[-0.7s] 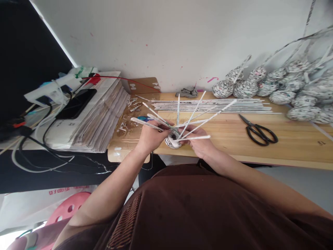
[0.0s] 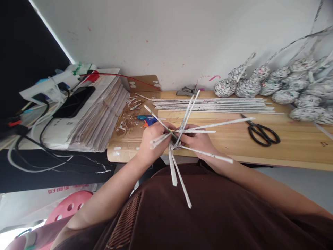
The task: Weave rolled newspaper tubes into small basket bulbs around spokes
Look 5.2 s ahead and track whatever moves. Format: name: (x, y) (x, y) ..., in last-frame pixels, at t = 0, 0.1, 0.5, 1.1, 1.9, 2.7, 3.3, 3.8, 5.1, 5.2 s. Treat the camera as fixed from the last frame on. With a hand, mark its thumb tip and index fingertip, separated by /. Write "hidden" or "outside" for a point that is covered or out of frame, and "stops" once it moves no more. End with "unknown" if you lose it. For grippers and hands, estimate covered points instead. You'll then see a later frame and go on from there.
left hand: (170, 133)/(174, 130) (170, 134)/(176, 132) (172, 135)/(176, 135) (172, 135)/(176, 133) (169, 136)/(176, 131) (170, 137)/(175, 137) (170, 141)/(176, 139) (172, 142)/(177, 142) (170, 138)/(177, 136) (170, 138)/(176, 137)
right hand: (174, 135)/(179, 135) (174, 135)/(180, 136) (174, 136)/(177, 134) (174, 135)/(180, 133) (176, 137)/(182, 135) (177, 138)/(179, 136) (177, 136)/(180, 139) (176, 143)/(177, 140) (179, 141)/(178, 139) (179, 141)/(178, 139)

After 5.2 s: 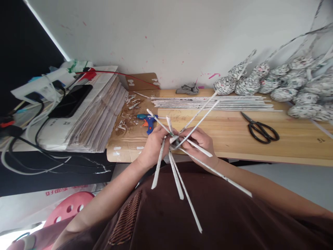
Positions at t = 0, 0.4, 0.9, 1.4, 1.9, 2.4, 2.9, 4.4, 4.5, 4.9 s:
left hand: (171, 137)/(178, 136) (178, 142)/(178, 138) (174, 142)/(178, 137) (176, 134)/(175, 136) (176, 133)/(176, 133) (175, 134)/(174, 133) (174, 136)/(177, 137) (172, 139)/(178, 138) (172, 139)/(178, 138) (174, 140)/(178, 141)
right hand: (180, 140)/(179, 138) (180, 141)/(183, 138) (179, 140)/(186, 138) (178, 138)/(185, 132) (181, 134)/(183, 134) (178, 135)/(183, 136) (181, 133)/(184, 137) (180, 139)/(179, 140) stops

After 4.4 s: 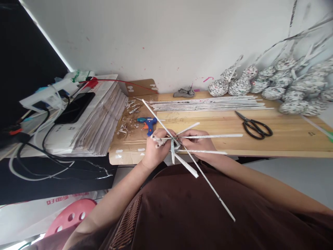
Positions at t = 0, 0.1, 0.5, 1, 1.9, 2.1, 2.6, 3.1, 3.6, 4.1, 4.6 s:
woven newspaper bulb with spokes: (176, 144) (176, 144) (176, 145) (176, 142) (180, 143) (181, 143) (183, 145) (182, 146) (180, 142) stops
left hand: (171, 139)/(177, 138) (171, 139)/(177, 138) (173, 139)/(177, 140) (177, 142)/(177, 127) (177, 144)/(183, 145) (180, 142)/(181, 141) (177, 137)/(178, 137) (179, 138)/(176, 138) (175, 136)/(171, 133) (178, 138)/(176, 133) (176, 137)/(176, 135)
right hand: (179, 139)/(178, 139) (178, 139)/(178, 139) (178, 138)/(178, 137) (179, 134)/(179, 135) (180, 135)/(180, 137) (180, 134)/(179, 135) (182, 137)/(182, 137) (184, 139)/(184, 139) (182, 142)/(183, 139) (184, 140)/(186, 140) (182, 137)/(181, 136)

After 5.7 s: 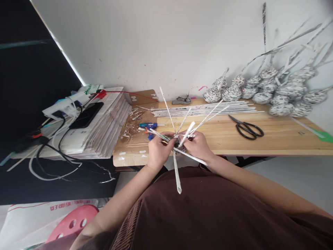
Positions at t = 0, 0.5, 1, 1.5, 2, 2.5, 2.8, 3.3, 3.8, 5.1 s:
left hand: (174, 139)/(174, 135) (177, 138)/(174, 137) (173, 136)/(171, 137) (175, 138)/(173, 140) (148, 138)/(151, 130) (98, 115)/(79, 110) (96, 112)/(78, 107) (99, 110)/(79, 105) (57, 103)/(56, 97) (178, 132)/(179, 130)
right hand: (179, 137)/(177, 138) (179, 138)/(178, 140) (177, 140)/(178, 140) (177, 140)/(177, 137) (180, 134)/(181, 136) (187, 131)/(187, 132) (187, 132)/(186, 133) (186, 133)/(186, 133) (187, 134)/(187, 135) (184, 134)/(184, 135)

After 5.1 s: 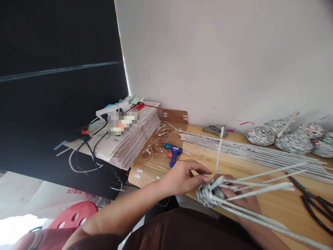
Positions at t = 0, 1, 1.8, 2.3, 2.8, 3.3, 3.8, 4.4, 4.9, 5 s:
woven newspaper bulb with spokes: (210, 194) (207, 194) (208, 182) (209, 181) (208, 183) (209, 186) (208, 187) (207, 187) (209, 189) (209, 190)
left hand: (211, 180)/(212, 175) (210, 187)/(205, 186) (206, 186)/(204, 172) (206, 180)/(201, 179) (201, 182)/(204, 172) (210, 183)/(202, 173) (207, 180)/(204, 180) (203, 180)/(202, 179) (206, 183)/(204, 176) (207, 183)/(205, 177)
right hand: (217, 181)/(214, 180) (212, 189)/(207, 186) (212, 175)/(210, 177) (213, 176)/(211, 181) (213, 179)/(210, 178) (211, 180)/(209, 179) (215, 184)/(214, 183) (207, 182)/(207, 180) (212, 183)/(210, 181) (213, 182)/(210, 182)

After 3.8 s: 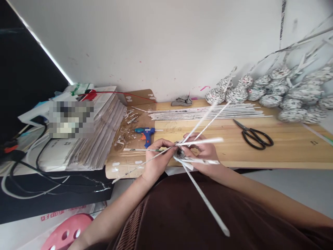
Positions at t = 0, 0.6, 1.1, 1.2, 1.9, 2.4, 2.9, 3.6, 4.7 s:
right hand: (183, 147)/(183, 147) (177, 148)/(177, 146) (180, 147)/(180, 146) (180, 146)/(179, 147) (181, 149)/(184, 145) (183, 155)/(182, 148) (182, 152)/(180, 150) (183, 147)/(181, 147) (186, 146)/(183, 150)

